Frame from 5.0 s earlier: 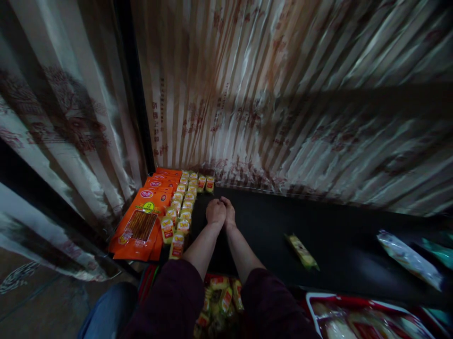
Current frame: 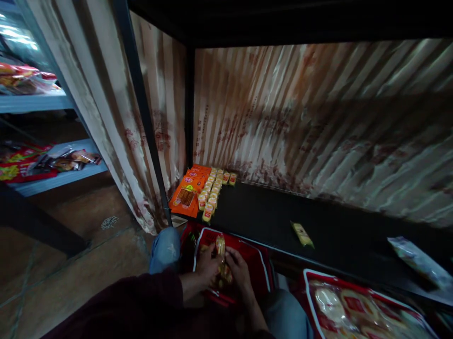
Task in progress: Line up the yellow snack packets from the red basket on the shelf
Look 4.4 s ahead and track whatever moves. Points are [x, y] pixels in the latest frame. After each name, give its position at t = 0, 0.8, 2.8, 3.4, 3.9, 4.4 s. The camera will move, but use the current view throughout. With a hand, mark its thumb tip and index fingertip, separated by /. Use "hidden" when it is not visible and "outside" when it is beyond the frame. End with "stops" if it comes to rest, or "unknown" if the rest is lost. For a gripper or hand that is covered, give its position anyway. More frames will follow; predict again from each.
yellow snack packet with red label: [220, 248] [222, 245] [232, 222] [234, 205] [235, 194] [234, 186]
left hand: [224, 255]/[221, 246] [223, 251]/[222, 245] [226, 231]/[229, 224] [229, 213]/[232, 206] [234, 199]/[235, 195] unknown

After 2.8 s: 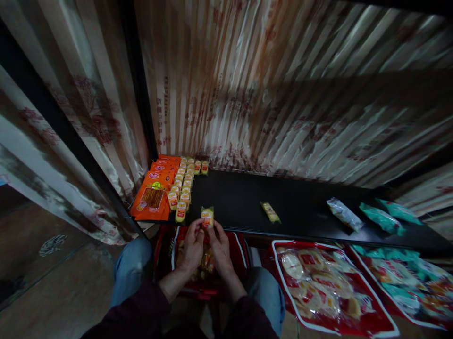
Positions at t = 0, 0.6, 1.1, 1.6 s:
yellow snack packet with red label: [207, 218] [208, 196] [208, 183] [206, 174]
left hand: [202, 230]/[204, 221] [204, 207]/[206, 199] [207, 189]/[208, 185] unknown

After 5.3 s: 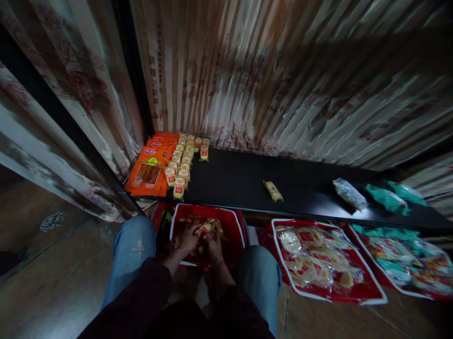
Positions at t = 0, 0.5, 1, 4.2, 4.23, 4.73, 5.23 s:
yellow snack packet with red label: hidden [202, 235] [202, 235] [211, 223] [212, 223] [213, 197] [209, 175]

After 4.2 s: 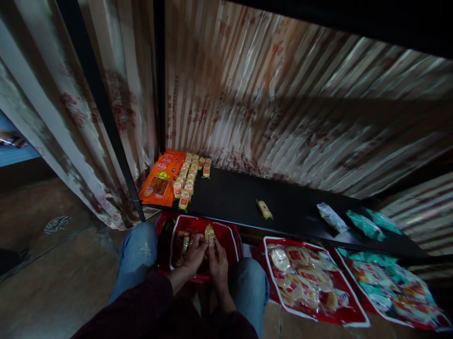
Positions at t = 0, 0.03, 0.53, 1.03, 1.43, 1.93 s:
yellow snack packet with red label: [210, 234] [210, 233] [213, 209] [211, 191] [209, 181] [212, 172]
right hand: [212, 245]/[214, 239] [213, 244]/[215, 238] [214, 218]/[213, 215] [209, 199]/[210, 195] [210, 188]/[210, 185] [211, 175]/[211, 176]

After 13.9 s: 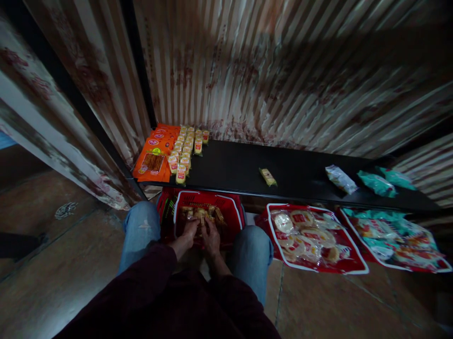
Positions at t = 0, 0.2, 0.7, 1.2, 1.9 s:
yellow snack packet with red label: [201, 216] [204, 217] [208, 214] [210, 204] [206, 165]
right hand: [203, 226]/[204, 219] [202, 226]/[205, 220] [209, 223]/[210, 220] [211, 212]/[213, 203] [207, 172]/[208, 166]

